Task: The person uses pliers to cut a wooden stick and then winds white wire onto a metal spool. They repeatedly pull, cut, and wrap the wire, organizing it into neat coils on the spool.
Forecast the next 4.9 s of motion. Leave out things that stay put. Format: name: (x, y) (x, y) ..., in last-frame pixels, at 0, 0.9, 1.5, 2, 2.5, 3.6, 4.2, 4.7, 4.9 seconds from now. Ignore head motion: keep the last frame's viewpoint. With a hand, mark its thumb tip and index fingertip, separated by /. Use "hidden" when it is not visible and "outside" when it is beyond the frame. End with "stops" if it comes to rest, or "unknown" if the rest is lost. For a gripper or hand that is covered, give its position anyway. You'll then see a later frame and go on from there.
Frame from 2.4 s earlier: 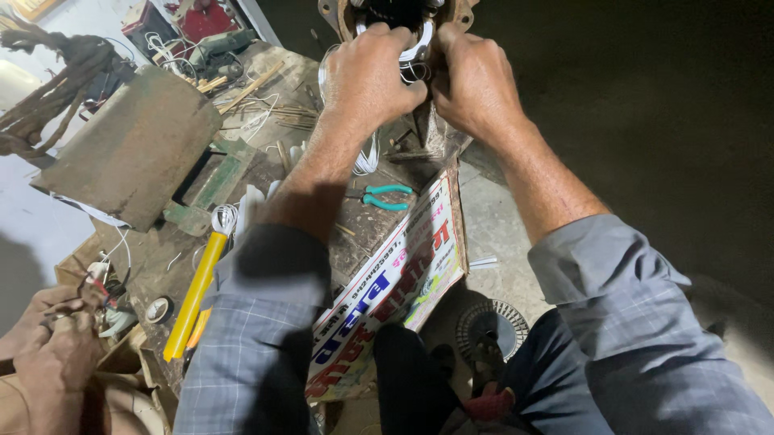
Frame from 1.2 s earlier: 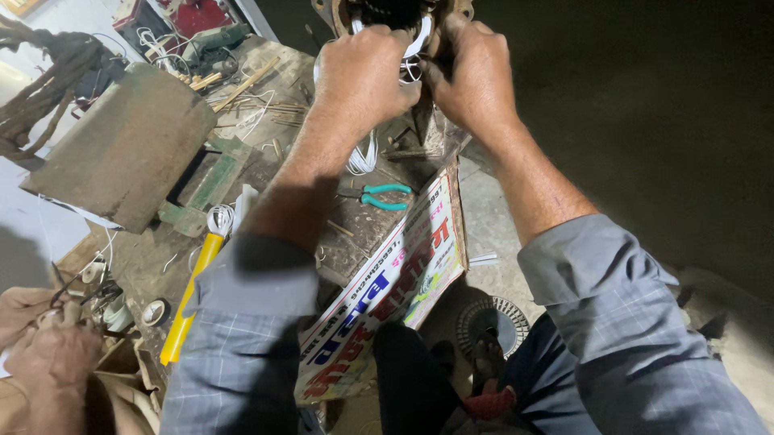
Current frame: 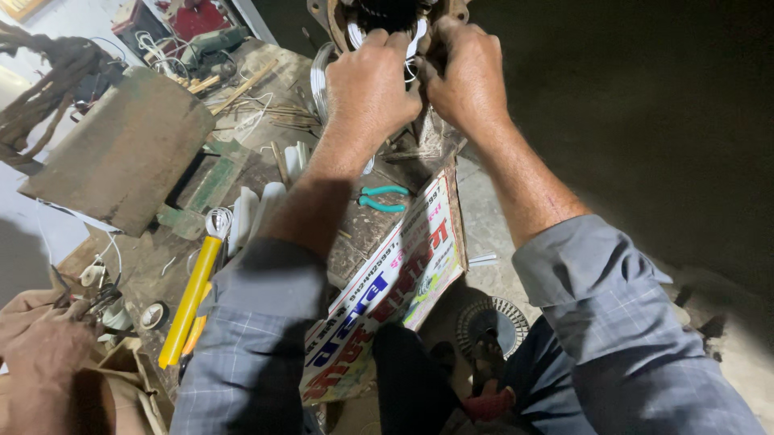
white wire coil: (414, 47) (400, 54) (417, 33) (409, 45) (410, 43) (388, 55) stops
left hand: (408, 86)/(398, 50) (379, 70)/(399, 11) (394, 53)/(391, 39) (395, 28)/(395, 31) (381, 30)/(382, 19) (368, 17)/(368, 15) (367, 137)/(376, 131) (342, 33)/(287, 15) (364, 31)/(316, 27)
right hand: (422, 61)/(430, 52) (406, 78)/(423, 60) (411, 66)/(434, 34) (415, 70)/(434, 30) (405, 70)/(430, 41) (398, 73)/(410, 33) (398, 80)/(403, 37) (402, 78)/(410, 28) (403, 76)/(407, 40)

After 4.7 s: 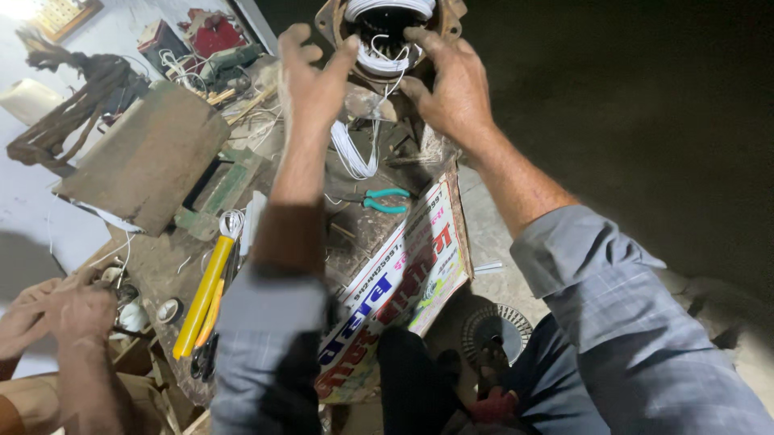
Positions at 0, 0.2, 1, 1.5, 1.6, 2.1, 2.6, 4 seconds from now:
left hand: (349, 49)/(300, 33) (369, 46)/(326, 43) (374, 71)/(339, 54) (366, 75)/(326, 46) (362, 72)/(329, 45) (372, 74)/(377, 31) (377, 77)/(380, 28) (378, 79)/(379, 28)
right hand: (404, 89)/(412, 43) (405, 87)/(409, 55) (409, 119)/(415, 100) (402, 99)/(411, 54) (400, 95)/(412, 41) (411, 84)/(405, 68) (407, 76)/(404, 61) (395, 45)/(398, 58)

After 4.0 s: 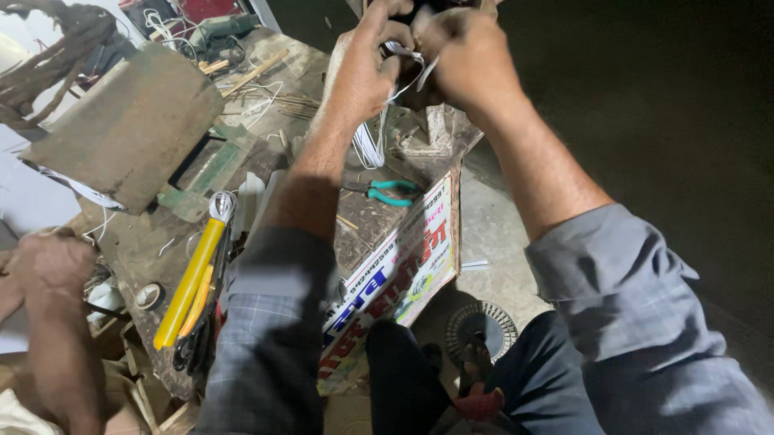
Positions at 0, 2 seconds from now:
left hand: (395, 62)/(403, 6) outside
right hand: (422, 26)/(422, 41) (505, 211)/(498, 199)

